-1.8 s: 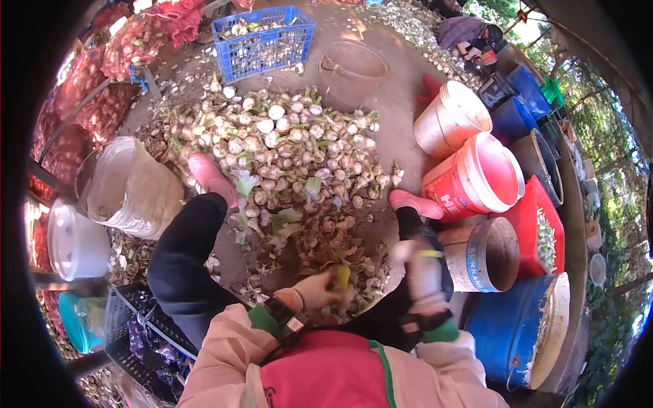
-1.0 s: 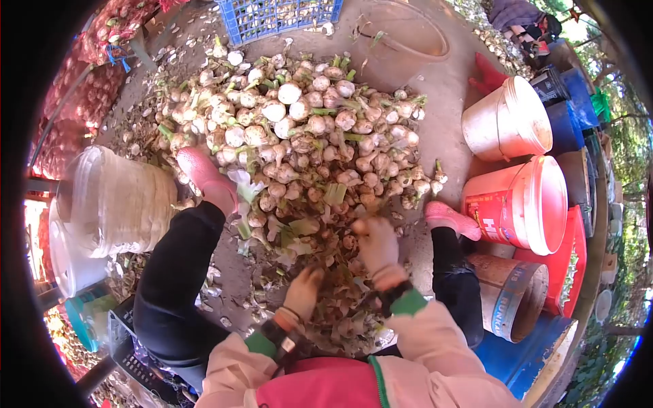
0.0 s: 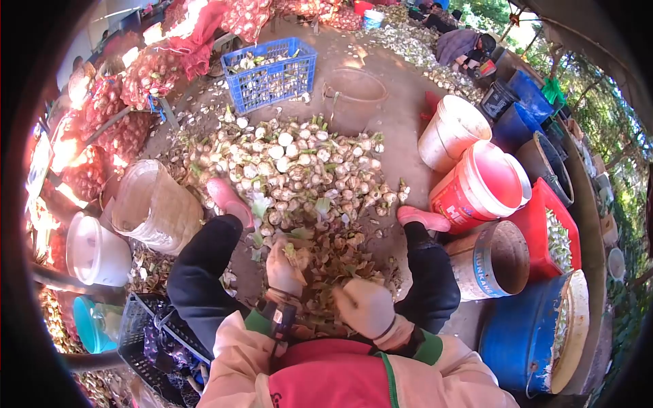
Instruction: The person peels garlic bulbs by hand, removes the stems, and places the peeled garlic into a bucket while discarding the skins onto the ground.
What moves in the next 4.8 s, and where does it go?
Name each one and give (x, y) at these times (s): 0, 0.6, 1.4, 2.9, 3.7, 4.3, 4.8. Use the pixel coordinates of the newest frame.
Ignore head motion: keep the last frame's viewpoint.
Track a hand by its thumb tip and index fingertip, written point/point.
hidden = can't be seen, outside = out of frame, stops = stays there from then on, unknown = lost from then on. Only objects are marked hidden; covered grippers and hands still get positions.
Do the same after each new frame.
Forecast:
garlic bulb with stem: (297, 256) (342, 260) (335, 265) (350, 259) (342, 265) hidden hidden
garlic bulb with stem: hidden hidden hidden hidden hidden (344, 203) (310, 245)
left hand: (294, 245)/(299, 240) (330, 258)/(337, 253) (243, 242)/(241, 229) (323, 253)/(325, 245) (330, 269)/(333, 261) (326, 287)/(324, 285) (301, 239)/(315, 244)
right hand: (332, 294)/(344, 291) (346, 274)/(342, 250) (334, 253)/(315, 256) (360, 266)/(353, 255) (353, 269)/(350, 269) (350, 207)/(351, 199) (313, 240)/(315, 235)

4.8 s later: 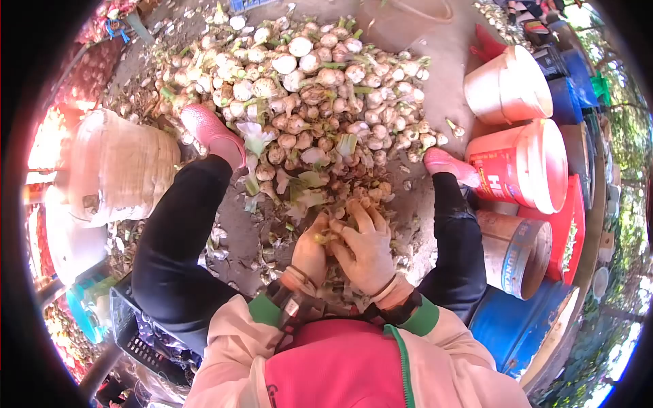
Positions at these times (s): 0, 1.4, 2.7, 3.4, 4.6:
garlic bulb with stem: (335, 231) (388, 292) hidden hidden hidden
garlic bulb with stem: hidden hidden (297, 132) (321, 283) (361, 282)
left hand: (319, 216)/(339, 223) (365, 301)/(376, 293) (292, 222)/(289, 210) (290, 254)/(318, 249) (345, 278)/(356, 274)
right hand: (342, 232)/(345, 221) (395, 283)/(373, 272) (308, 151)/(312, 143) (386, 312)/(399, 318) (369, 298)/(363, 297)

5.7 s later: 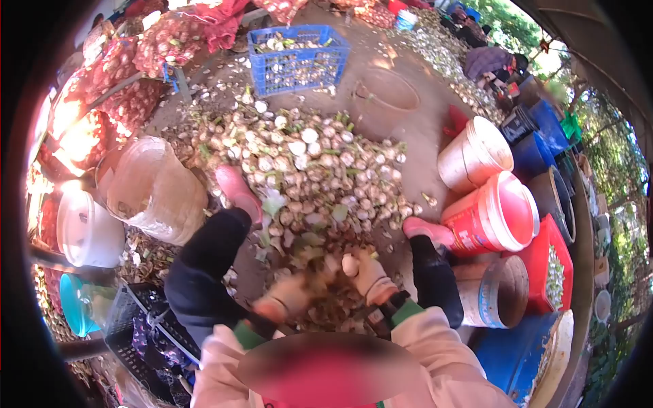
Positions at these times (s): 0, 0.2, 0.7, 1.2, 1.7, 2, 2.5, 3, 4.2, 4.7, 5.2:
garlic bulb with stem: (351, 265) (242, 213) hidden hidden hidden hidden hidden hidden hidden hidden hidden
garlic bulb with stem: hidden hidden (306, 177) (296, 259) (364, 276) (352, 283) (366, 263) (384, 269) (380, 300) (485, 222) hidden
left hand: (308, 289)/(312, 279) (317, 303)/(309, 296) (302, 249)/(295, 241) (279, 246)/(293, 244) (334, 269)/(348, 268) (333, 282)/(335, 287) (358, 277)/(363, 277) (363, 298)/(370, 288) (326, 309)/(337, 302) (334, 292)/(333, 290) (326, 277)/(324, 282)
right hand: (341, 268)/(345, 251) (257, 219)/(255, 201) (315, 185)/(317, 178) (308, 271)/(321, 280) (353, 296)/(371, 259) (351, 295)/(356, 269) (374, 262)/(362, 253) (381, 266)/(376, 255) (391, 292)/(387, 289) (482, 223)/(479, 226) (292, 214)/(292, 204)

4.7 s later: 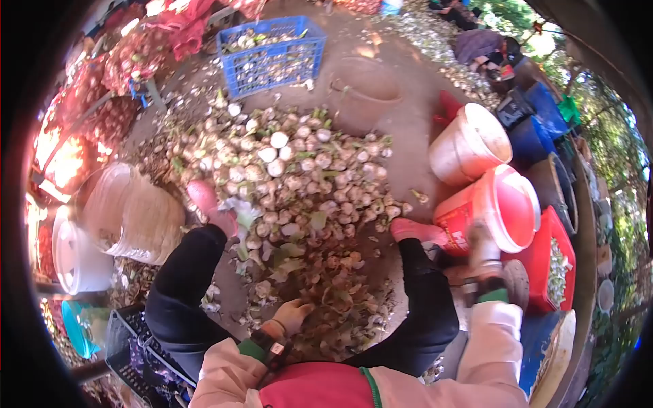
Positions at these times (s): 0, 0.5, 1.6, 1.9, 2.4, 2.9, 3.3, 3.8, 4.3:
garlic bulb with stem: hidden (267, 218) (348, 312) (348, 315) (335, 322) (335, 329) (347, 346) (172, 250) hidden
left hand: (312, 310)/(313, 307) (303, 294)/(303, 299) (313, 305)/(329, 302) (329, 320)/(336, 313) (252, 296)/(268, 296) (322, 339)/(326, 324) (256, 324)/(268, 327) (285, 322)/(285, 314) (271, 280)/(263, 267)
right hand: (476, 228)/(473, 231) (267, 226)/(267, 215) (346, 324)/(356, 303) (359, 309)/(351, 296) (342, 314)/(337, 299) (341, 337)/(341, 329) (370, 347)/(361, 340) (186, 252)/(192, 229) (317, 302)/(314, 287)

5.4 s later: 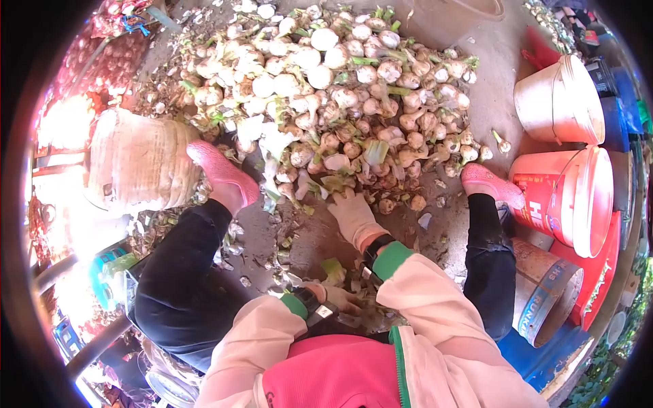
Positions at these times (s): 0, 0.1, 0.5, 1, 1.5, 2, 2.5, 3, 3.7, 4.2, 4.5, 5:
garlic bulb with stem: (345, 185) (345, 188) (317, 286) (283, 323) (371, 354) (335, 320) (323, 333) (342, 359) (370, 337) (589, 235) hidden hidden
left hand: (341, 299)/(349, 292) (335, 280)/(346, 271) (302, 265)/(323, 256) (256, 326)/(291, 321) (348, 349)/(353, 357) (317, 342)/(333, 335) (316, 363)/(307, 355) (241, 316)/(234, 297) (222, 296)/(222, 299) (349, 300)/(347, 286) (357, 275)/(354, 263) (345, 255)/(346, 250)
right hand: (339, 210)/(331, 203) (344, 214)/(340, 212) (331, 294)/(338, 279) (323, 406)/(337, 394) (367, 375)/(369, 387) (317, 366)/(333, 320) (321, 354)/(321, 324) (356, 383)/(344, 368) (390, 359)/(395, 347) (582, 254)/(579, 256) (470, 138)/(474, 130) (430, 146)/(443, 140)

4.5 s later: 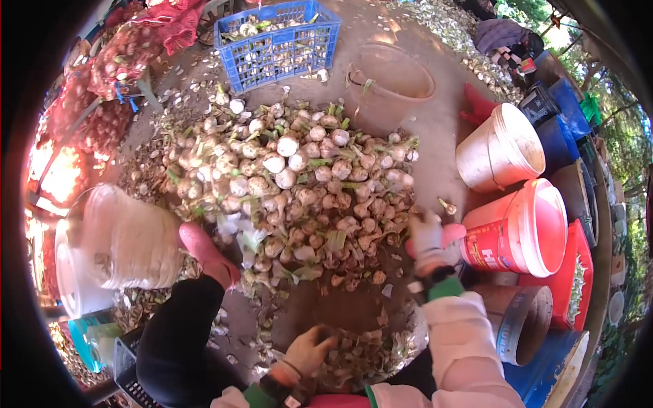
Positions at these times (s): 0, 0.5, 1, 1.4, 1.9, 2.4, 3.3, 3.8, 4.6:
garlic bulb with stem: hidden (382, 231) (280, 372) outside (312, 404) (293, 381) (319, 364) (276, 392) (305, 378)
left hand: (333, 340)/(330, 332) (320, 325)/(321, 322) (265, 348)/(276, 345) (295, 377)/(308, 368) (283, 400)/(308, 390) outside (307, 374)/(302, 350) (269, 398)/(262, 395) (205, 386)/(204, 376)
right hand: (411, 216)/(415, 208) (380, 229)/(390, 221) (285, 395)/(308, 397) outside outside/(302, 395) (309, 377)/(298, 357) (322, 375)/(313, 355) (287, 407)/(274, 377) (322, 374)/(299, 373)

